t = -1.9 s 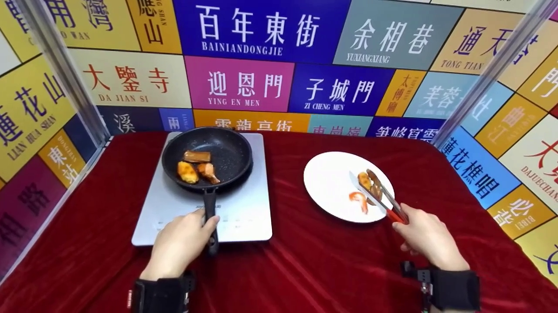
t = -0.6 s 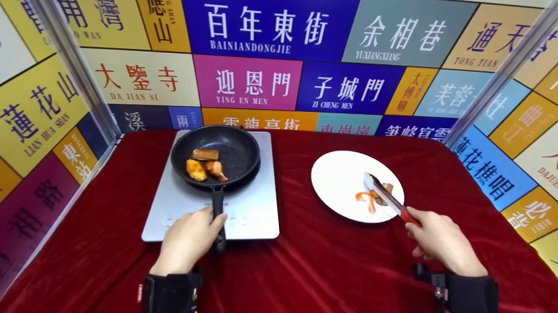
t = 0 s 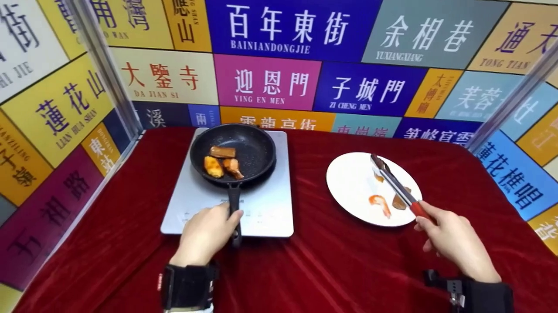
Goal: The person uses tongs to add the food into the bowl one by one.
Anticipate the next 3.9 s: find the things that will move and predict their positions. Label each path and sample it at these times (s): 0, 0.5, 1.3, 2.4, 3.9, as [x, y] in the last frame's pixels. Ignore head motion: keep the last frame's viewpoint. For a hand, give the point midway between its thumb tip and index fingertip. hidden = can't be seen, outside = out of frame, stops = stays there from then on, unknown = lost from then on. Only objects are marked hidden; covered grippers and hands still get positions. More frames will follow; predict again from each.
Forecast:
metal tongs with red handles: [402, 190] [371, 173] [277, 153] [251, 153] [263, 156]
golden chicken wing: [378, 173] [346, 149] [255, 136] [230, 144] [233, 146]
left hand: [243, 213] [245, 202] [242, 197] stops
right hand: [421, 204] [387, 188] [296, 166] [268, 160] [281, 164]

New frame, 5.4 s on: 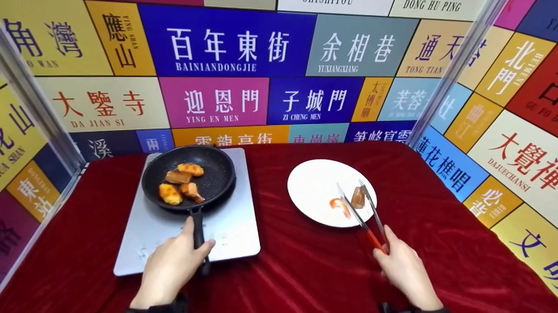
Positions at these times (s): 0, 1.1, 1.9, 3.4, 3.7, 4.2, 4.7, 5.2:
metal tongs with red handles: [367, 222] [366, 225] [374, 219] [321, 189] [304, 183] [280, 179] [253, 176] [233, 182]
brown pork rib piece: [358, 197] [353, 198] [362, 195] [305, 158] [286, 153] [261, 151] [233, 147] [209, 155]
right hand: [386, 231] [384, 241] [389, 233] [338, 203] [321, 198] [296, 193] [268, 188] [251, 193]

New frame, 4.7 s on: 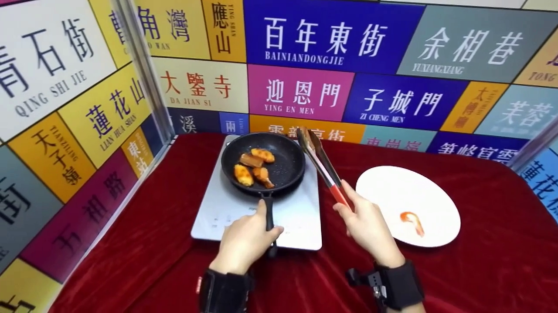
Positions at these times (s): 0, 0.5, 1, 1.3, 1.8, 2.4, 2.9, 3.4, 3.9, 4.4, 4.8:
metal tongs with red handles: [328, 173] [306, 175] [303, 179] [305, 180] [305, 182] [319, 188] [345, 197] [367, 205] [398, 227] [432, 252] [433, 261]
brown pork rib piece: [308, 140] [284, 144] [280, 153] [280, 161] stops
right hand: [341, 188] [323, 189] [320, 192] [322, 190] [322, 192] [339, 201] [369, 217] [389, 223] [422, 243] [452, 269] [455, 281]

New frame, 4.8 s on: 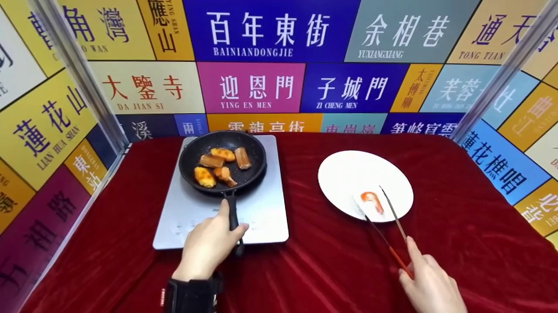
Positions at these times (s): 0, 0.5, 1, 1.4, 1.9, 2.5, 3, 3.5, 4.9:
metal tongs with red handles: [390, 233] [393, 237] [389, 232] [390, 231] [393, 233] [383, 221] [361, 195] [340, 184] [270, 178]
orange and white shrimp: [373, 200] [373, 200] [372, 201] [373, 197] [371, 197] [364, 183] [340, 161] [318, 148] [242, 146]
right hand: [409, 248] [412, 253] [408, 253] [409, 251] [407, 249] [400, 237] [380, 213] [358, 199] [288, 191]

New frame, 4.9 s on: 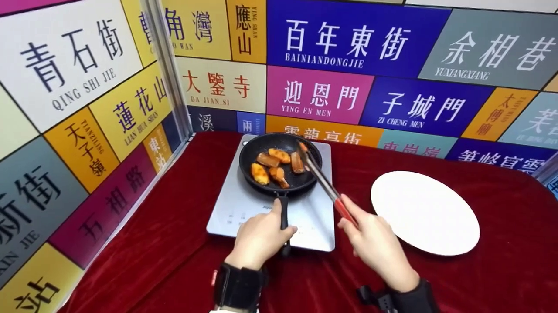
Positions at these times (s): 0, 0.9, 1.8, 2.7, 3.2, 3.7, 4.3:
metal tongs with red handles: [328, 186] [315, 193] [310, 186] [315, 183] [323, 182] [370, 213] [369, 239]
orange and white shrimp: [303, 150] [292, 163] [291, 171] stops
right hand: [345, 203] [334, 209] [336, 201] [337, 193] [350, 195] [394, 233] [389, 257]

